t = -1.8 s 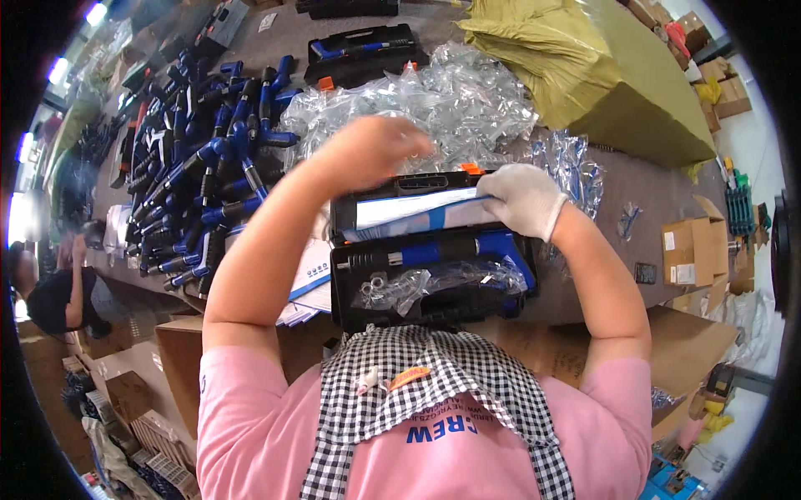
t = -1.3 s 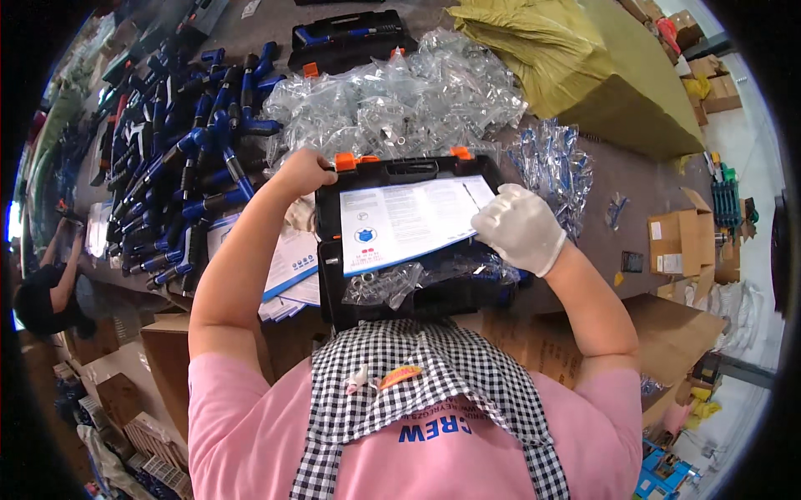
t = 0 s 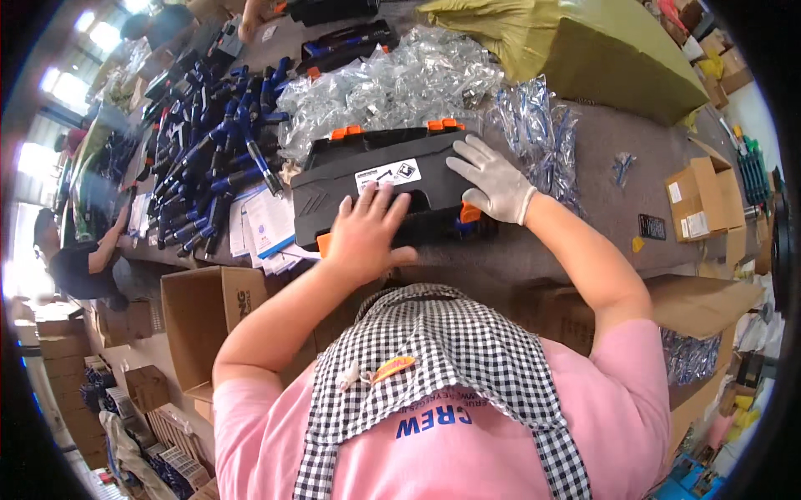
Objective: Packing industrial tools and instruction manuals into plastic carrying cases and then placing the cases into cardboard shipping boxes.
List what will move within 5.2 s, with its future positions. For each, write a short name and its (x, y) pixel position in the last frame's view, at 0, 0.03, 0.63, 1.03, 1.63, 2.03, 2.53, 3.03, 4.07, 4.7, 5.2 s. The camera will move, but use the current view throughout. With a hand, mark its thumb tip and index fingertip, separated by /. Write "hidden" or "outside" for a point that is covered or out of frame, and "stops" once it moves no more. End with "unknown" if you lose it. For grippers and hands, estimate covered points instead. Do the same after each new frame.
black tool case with orange latches: (390, 197) (389, 195) (387, 179) (378, 154) (353, 177) (200, 224) (252, 325) (268, 331) hidden hidden hidden
black tool case with orange latches: (388, 140) (388, 140) (388, 140) (388, 140) (388, 140) (388, 140) (352, 214) (423, 183) (427, 196) (421, 201) (412, 185)
left hand: (393, 257)/(387, 201) (404, 245)/(407, 195) (372, 200)/(367, 167) (312, 194)/(303, 150) (334, 182)/(328, 135) (175, 317)/(177, 321) (253, 329)/(252, 334) (273, 328)/(271, 327) (323, 181)/(361, 198) (277, 182)/(266, 193) (309, 154)/(298, 147)
right hand: (472, 186)/(461, 149) (462, 195)/(450, 158) (475, 185)/(456, 139) (468, 165)/(458, 127) (450, 175)/(433, 152) (296, 185)/(265, 83) (285, 211)/(260, 203) (499, 136)/(507, 126) (510, 172)/(485, 181) (521, 181)/(507, 188) (508, 184)/(514, 173)

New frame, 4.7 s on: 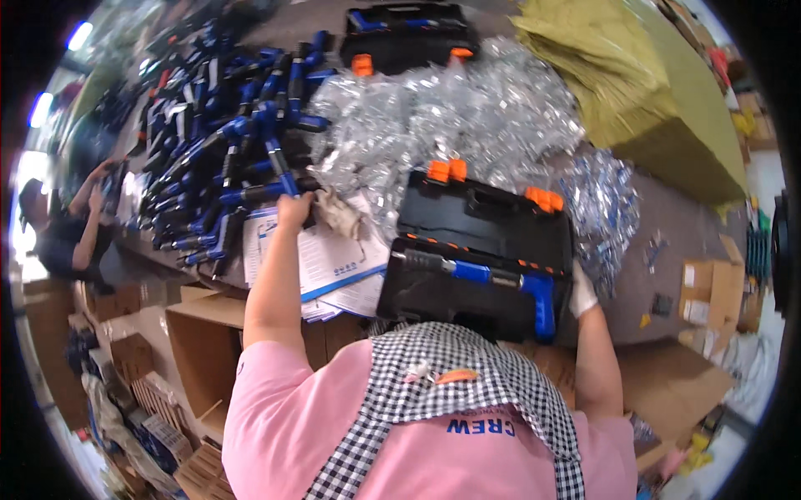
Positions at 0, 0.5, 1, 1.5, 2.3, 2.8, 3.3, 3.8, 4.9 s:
clear bag of metal parts: hidden hidden (373, 127) (354, 146) (448, 295) (446, 285) (439, 290) (432, 295) (432, 295)
bagged blue safety glasses: hidden hidden hidden (648, 237) (522, 288) (495, 306) (478, 305) (480, 305) (487, 320)
left hand: (311, 192)/(295, 200) (361, 177)/(347, 163) (373, 148)/(367, 132) (343, 134)/(340, 126) (435, 287)/(449, 267) (431, 290)/(438, 277) (458, 313)/(454, 295) (367, 275)/(360, 248) (372, 273)/(362, 248)
right hand: (576, 260)/(559, 258) (570, 272)/(573, 253) (627, 257)/(635, 257) (642, 232)/(644, 229) (511, 320)/(553, 297) (515, 300)/(512, 288) (515, 295)/(506, 283) (507, 297)/(500, 285) (535, 310)/(529, 287)

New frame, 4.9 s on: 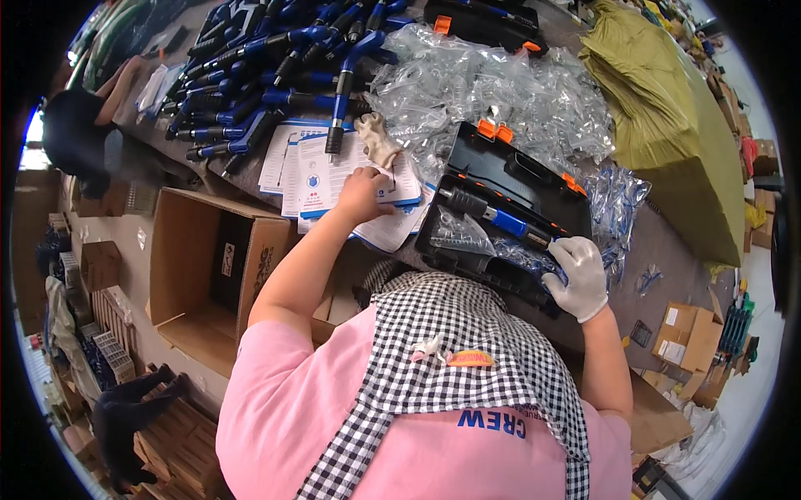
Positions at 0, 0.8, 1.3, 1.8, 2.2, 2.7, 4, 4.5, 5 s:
white and blue instruction sheet: (350, 175) (353, 173) (352, 175) (352, 175) (351, 156) (347, 173) (345, 176) stops
left hand: (389, 212)/(386, 184) (392, 206)/(392, 186) (406, 209)/(408, 183) (404, 206)/(405, 186) (416, 338)/(448, 345) (386, 225)/(373, 212) (361, 212)/(361, 188) (379, 209)/(376, 188) (371, 197)/(364, 197)
right hand: (553, 275)/(555, 247) (553, 275)/(559, 249) (557, 271)/(562, 250) (559, 268)/(562, 246) (568, 260)/(572, 240) (566, 256)/(568, 238) (559, 259)/(562, 241) stops

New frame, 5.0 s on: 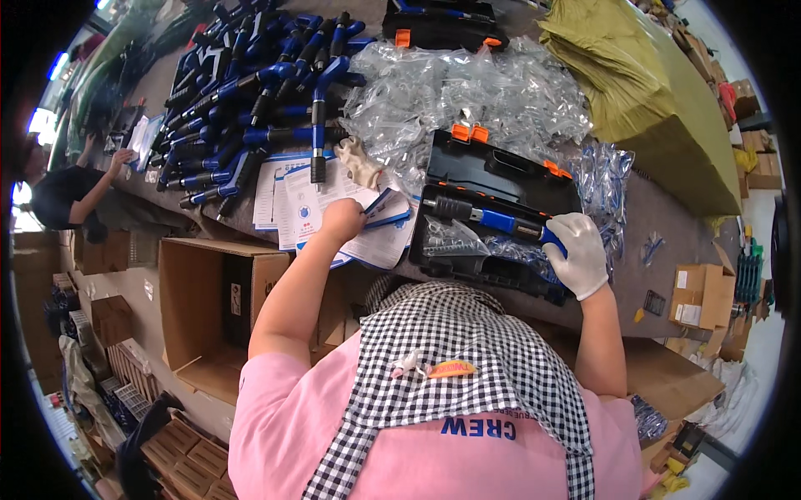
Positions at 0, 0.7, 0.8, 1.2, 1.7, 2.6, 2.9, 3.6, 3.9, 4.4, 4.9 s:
black tool case with orange latches: (497, 212) (497, 212) (497, 212) (497, 212) (494, 227) (493, 233) (502, 236) (524, 234) (518, 224) (545, 239) (483, 329)
white and blue instruction sheet: (335, 206) (458, 154) (489, 165) (522, 178) (524, 191) hidden hidden hidden hidden hidden hidden
left hand: (363, 218)/(357, 219) (461, 200)/(455, 195) (510, 221)/(507, 216) (509, 146)/(495, 124) (452, 127)/(439, 135) (433, 284)/(462, 251) (483, 282)/(498, 255) (455, 251)/(466, 186) (452, 235)/(474, 199) (446, 241)/(466, 198) (405, 337)/(407, 290)
right hand: (552, 245)/(553, 225) (531, 234)/(531, 201) (544, 216)/(538, 187) (569, 215)/(570, 215) (580, 224)/(579, 225) (558, 295)/(559, 284) (567, 281)/(579, 249) (586, 267)/(596, 242) (586, 256)/(599, 243) (613, 277)/(638, 251) (557, 334)/(562, 314)

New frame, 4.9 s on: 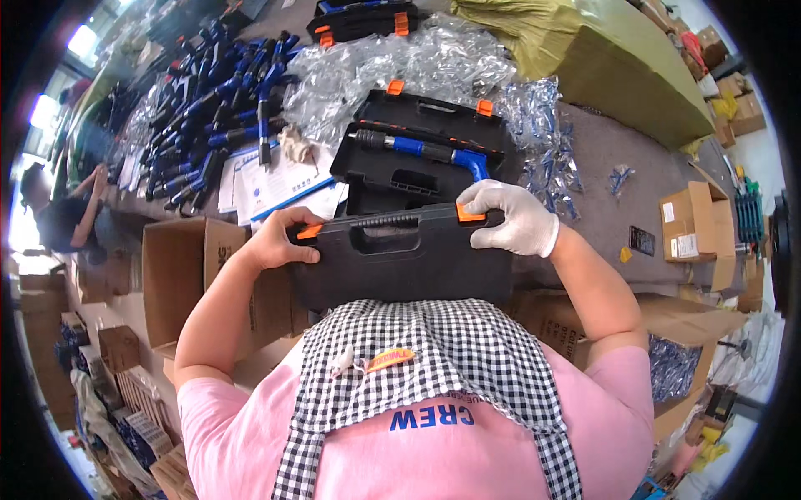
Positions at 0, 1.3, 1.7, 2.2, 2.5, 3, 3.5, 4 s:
black tool case with orange latches: (400, 256) (267, 293) (274, 287) (261, 298) (205, 247) hidden hidden hidden
black tool case with orange latches: (421, 147) (421, 147) (421, 147) (359, 140) (420, 152) (431, 161) stops
white and blue instruction sheet: (285, 182) (285, 182) (285, 182) (285, 182) (285, 182) (285, 182) (285, 182) (302, 178)
clear bag of metal parts: hidden hidden hidden hidden hidden (329, 132) (380, 165) (378, 166)
bagged blue safety glasses: hidden hidden hidden hidden hidden hidden (552, 182) (473, 169)
left hand: (318, 264)/(323, 225) (288, 290)/(287, 298) (276, 283)/(276, 279) (264, 280)/(257, 270) (238, 185)/(234, 174) (338, 149)/(338, 144) (369, 181)/(368, 176) (315, 145)/(307, 140)
right hand: (476, 244)/(471, 218) (286, 173)/(273, 159) (327, 175)/(322, 160) (349, 172)/(347, 163) (454, 163)/(456, 158) (568, 199)/(581, 201) (541, 184)/(551, 186) (483, 167)/(516, 158)

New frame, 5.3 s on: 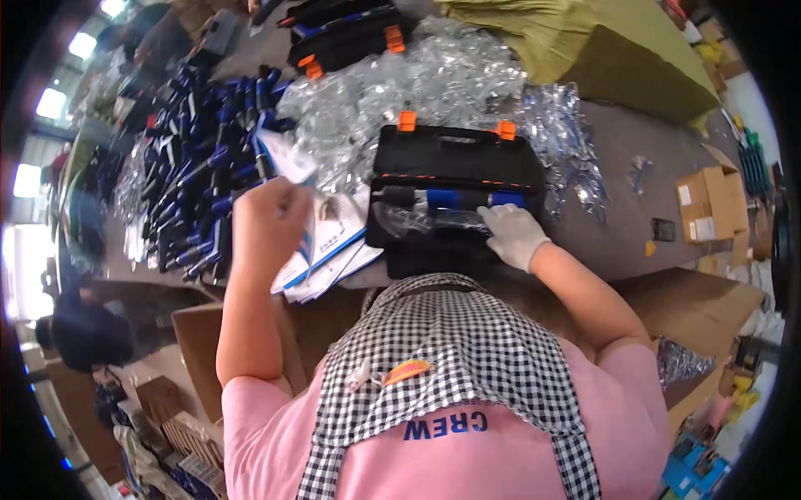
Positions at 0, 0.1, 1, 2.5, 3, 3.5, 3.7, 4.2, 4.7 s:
black tool case with orange latches: (457, 194) (457, 194) (457, 194) (474, 199) (470, 201) (467, 204) (464, 219) (463, 216) (457, 191)
white and blue instruction sheet: (290, 187) (358, 146) (464, 191) hidden hidden hidden hidden hidden hidden
left hand: (315, 189)/(310, 201) (406, 178)/(391, 185) (513, 178)/(509, 186) (401, 226)/(390, 166) (388, 195)/(388, 191) (401, 225)/(399, 220) (417, 274)/(411, 229) (444, 229)/(456, 200) (389, 208)/(386, 159)
right hand: (492, 236)/(486, 215) (489, 234)/(485, 215) (498, 206)/(501, 150) (466, 211)/(465, 195) (462, 235)/(466, 220) (447, 253)/(459, 218) (490, 280)/(494, 262) (521, 261)/(516, 221) (527, 193)/(523, 161)

